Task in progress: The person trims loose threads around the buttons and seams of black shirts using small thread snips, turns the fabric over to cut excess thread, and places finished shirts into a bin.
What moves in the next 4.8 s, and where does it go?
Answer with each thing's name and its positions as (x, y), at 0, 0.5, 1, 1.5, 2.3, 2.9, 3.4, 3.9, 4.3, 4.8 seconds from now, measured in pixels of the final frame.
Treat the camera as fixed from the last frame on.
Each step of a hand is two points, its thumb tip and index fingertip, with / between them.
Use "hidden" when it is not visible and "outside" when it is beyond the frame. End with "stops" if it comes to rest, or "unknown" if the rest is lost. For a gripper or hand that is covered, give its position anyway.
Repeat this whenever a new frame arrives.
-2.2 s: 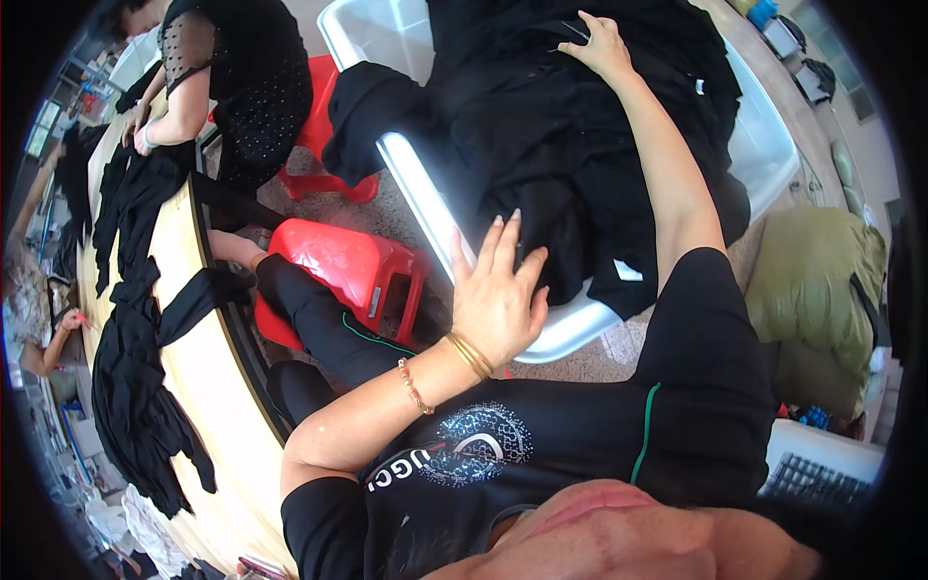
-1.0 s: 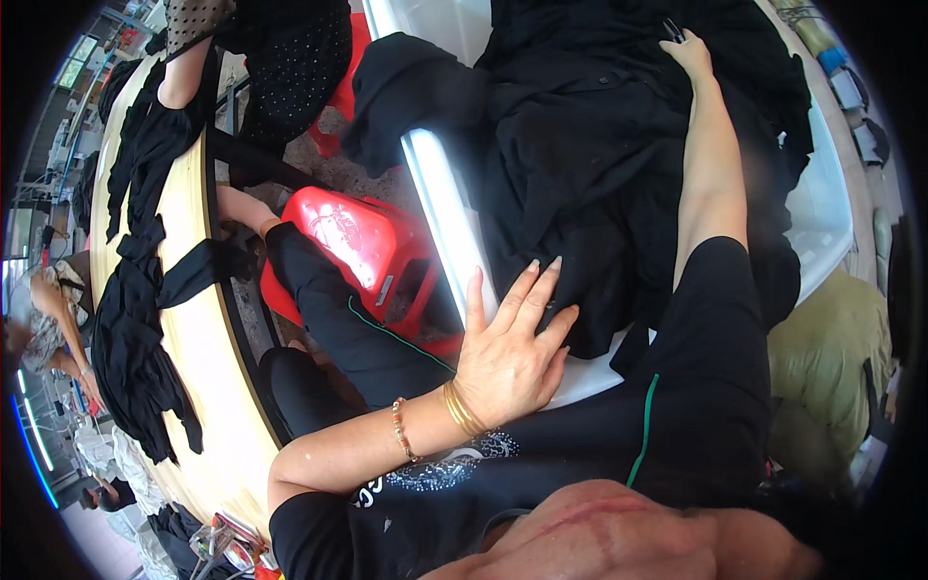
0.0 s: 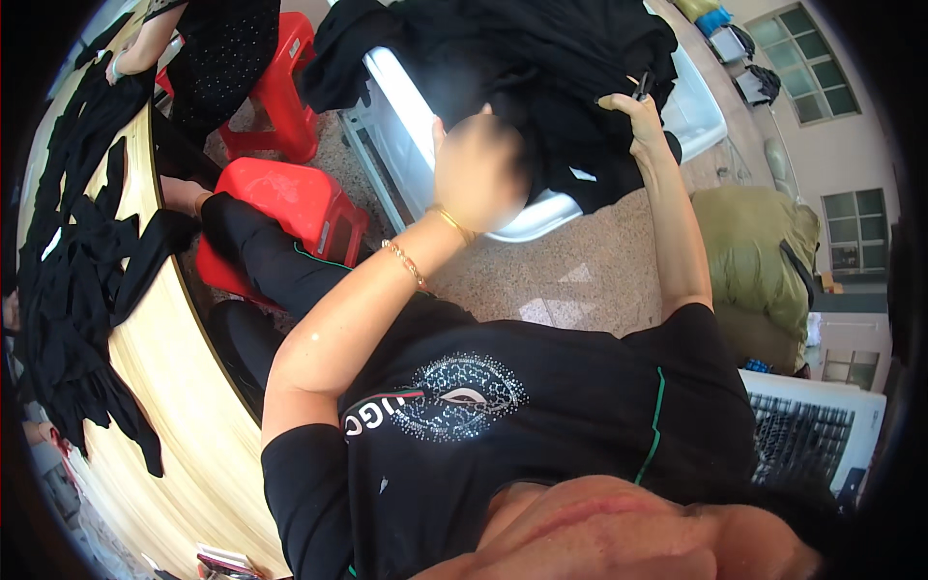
small thread snips: (642, 87) (598, 185) (278, 388) (490, 82) (560, 17) (556, 17) (581, 19) (600, 84) (391, 361) (213, 442)
black shirt: (558, 87) (597, 130) (381, 193) (284, 308) (282, 298) (281, 321) (290, 314) (301, 345) (301, 345) hidden
black shirt: hidden hidden hidden hidden (521, 78) (515, 94) (530, 86) (537, 102) (354, 238) (264, 418)
left hand: (516, 176)/(514, 137) (546, 161)/(554, 73) (276, 373)/(254, 305) (215, 475)/(208, 456) (269, 354)/(237, 322) (275, 366)/(246, 337) (277, 360)/(242, 331) (296, 250)/(271, 195) (262, 190)/(323, 153) (189, 464)/(179, 434)
right hand: (608, 100)/(604, 98) (536, 208)/(538, 170) (276, 477)/(246, 425) (333, 150)/(318, 99) (557, 27)/outside (553, 27)/(554, 1) (563, 27)/(573, 25) (569, 98)/(569, 80) (387, 377)/(319, 325) (256, 460)/(191, 423)

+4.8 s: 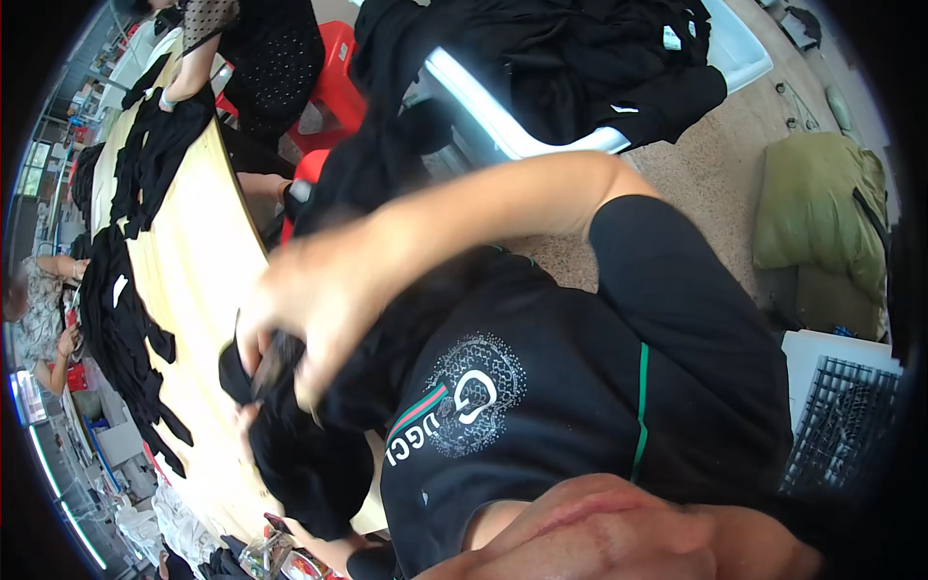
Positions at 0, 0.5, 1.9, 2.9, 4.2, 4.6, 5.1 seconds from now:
small thread snips: (273, 365) outside (348, 125) (333, 193) (296, 248) (300, 250) (293, 264)
black buttoned shirt: hidden (580, 46) (316, 194) (336, 301) (315, 305) (320, 302) (321, 335)
black shirt: (341, 377) (287, 433) stops
left hand: (263, 420)/(257, 394) (225, 390)/(207, 367) (207, 289)/(204, 254) (295, 277)/(290, 258) (277, 282)/(270, 264) (280, 284)/(274, 266) (283, 332)/(267, 311)
right hand: (310, 382)/(255, 350) (593, 5)/outside (311, 219)/(275, 209) (329, 222)/(330, 221) (297, 260)/(272, 239) (301, 258)/(277, 246) (301, 277)/(268, 261)

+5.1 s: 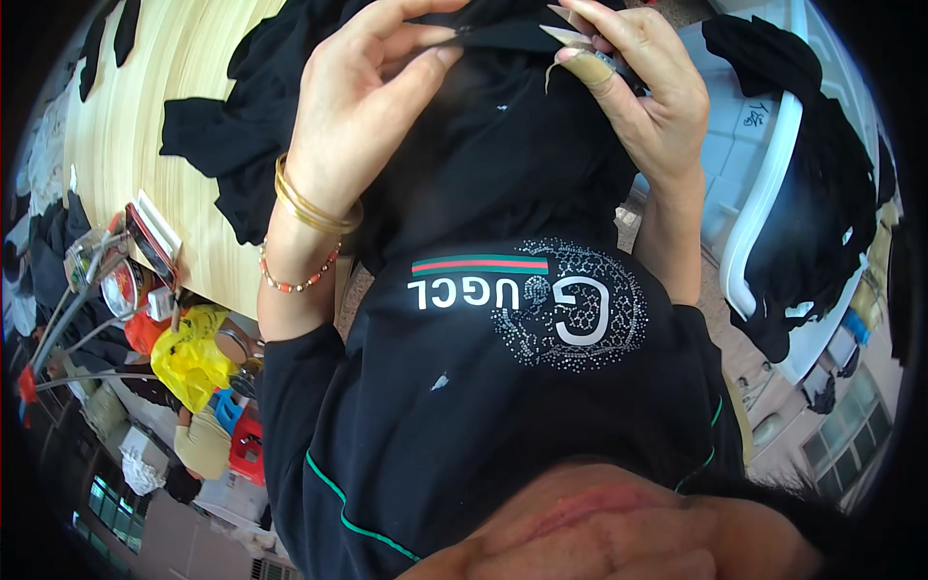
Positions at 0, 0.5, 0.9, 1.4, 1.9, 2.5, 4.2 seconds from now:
small thread snips: (583, 41) (553, 31) (514, 53) (514, 40) (505, 45) (453, 103) (654, 70)
black buttoned shirt: (486, 116) (470, 122) (450, 138) (454, 140) (463, 141) (404, 164) (502, 113)
left hand: (445, 52)/(455, 10) (431, 39)/(455, 34) (430, 29)/(458, 28) (439, 44)/(461, 26) (457, 163)/(417, 86) (336, 122)/(353, 94) (420, 37)/outside
right hand: (561, 54)/outside (532, 41)/outside (506, 71)/(495, 6) (513, 51)/(500, 9) (493, 60)/(481, 0) (450, 120)/(416, 61) (650, 66)/(645, 38)

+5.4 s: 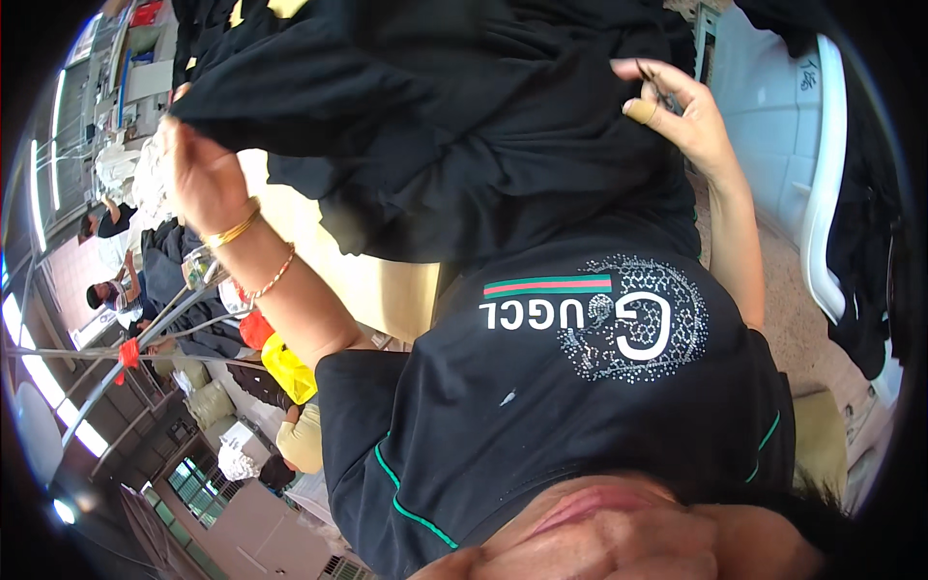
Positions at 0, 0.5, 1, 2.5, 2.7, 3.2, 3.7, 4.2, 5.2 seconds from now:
small thread snips: (660, 93) (625, 212) (609, 51) (643, 65) (649, 59) (615, 68) (573, 56) (571, 58) (637, 144)
black buttoned shirt: (464, 109) (501, 119) (515, 118) (567, 139) (565, 153) (535, 149) (517, 139) (516, 142) (554, 163)
left hand: (168, 125)/(173, 103) (400, 39)/(374, 21) (410, 50)/(388, 32) (587, 58)/(604, 50) (582, 83)/(591, 63) (514, 70)/(512, 52) (504, 61)/(517, 44) (502, 59)/(514, 42) (491, 133)/(508, 132)
right hand: (627, 104)/(619, 76) (610, 248)/(601, 239) (595, 57)/(585, 50) (637, 71)/(630, 29) (647, 66)/(641, 34) (601, 81)/(594, 38) (567, 70)/(556, 26) (566, 70)/(552, 31) (608, 131)/(617, 111)

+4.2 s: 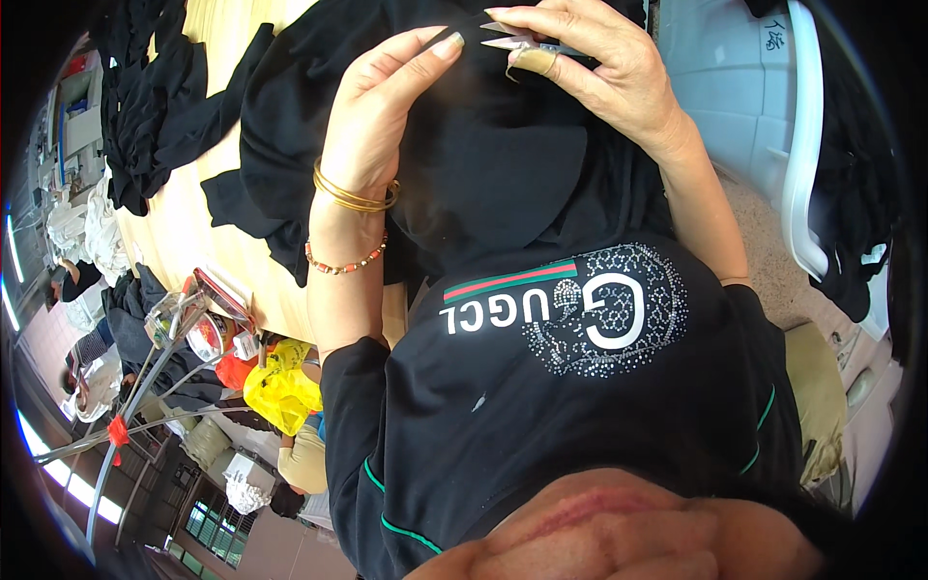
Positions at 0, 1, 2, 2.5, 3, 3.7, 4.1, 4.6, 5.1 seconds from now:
small thread snips: (525, 42) (608, 131) (559, 86) (571, 132) (560, 139) (558, 140) (565, 137) (593, 119) hidden
black buttoned shirt: (471, 145) (517, 163) (541, 174) (537, 189) (537, 196) (538, 197) (511, 162) (490, 146) (417, 110)
left hand: (444, 52)/(456, 30) (441, 138)/(462, 137) (509, 151)/(493, 128) (499, 146)/(499, 141) (505, 150)/(497, 145) (509, 154)/(499, 147) (520, 193)/(498, 190) (452, 165)/(463, 123) unknown
right hand: (520, 56)/(502, 13) (572, 119)/(584, 98) (544, 105)/(530, 70) (561, 152)/(543, 107) (554, 155)/(535, 116) (553, 155)/(537, 116) (559, 150)/(539, 122) (569, 133)/(554, 88) (679, 61)/(676, 30)

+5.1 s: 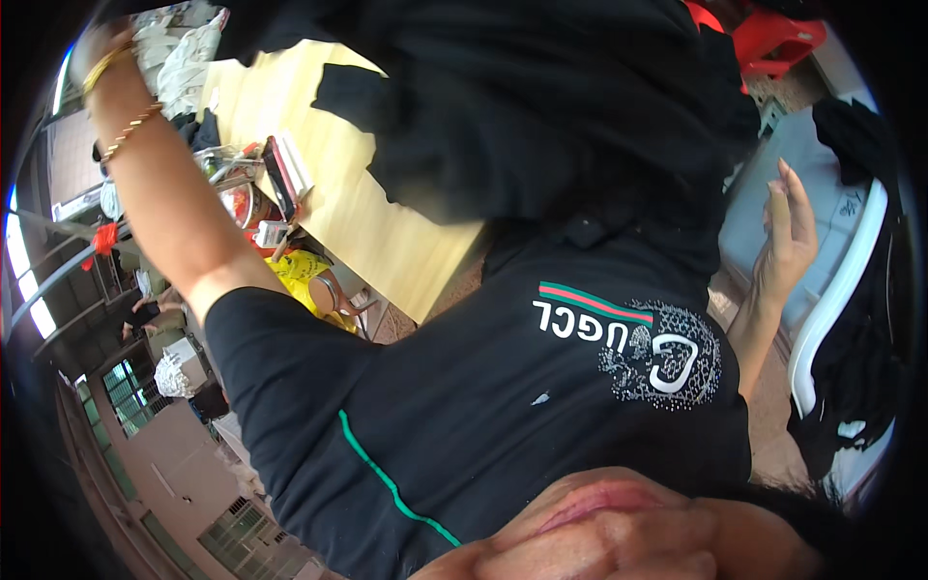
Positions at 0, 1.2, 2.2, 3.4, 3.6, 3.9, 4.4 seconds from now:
small thread snips: hidden (606, 59) (781, 216) (857, 212) (874, 202) (734, 197) (685, 215)
black buttoned shirt: (544, 116) (521, 56) (615, 162) (695, 145) (663, 144) (583, 176) (599, 195)
right hand: (771, 186)/(779, 162) (593, 91)/(581, 51) (757, 211)/(756, 186) (838, 211)/(840, 168) (852, 193)/(851, 170) (705, 175)/(713, 155) (666, 198)/(672, 170)

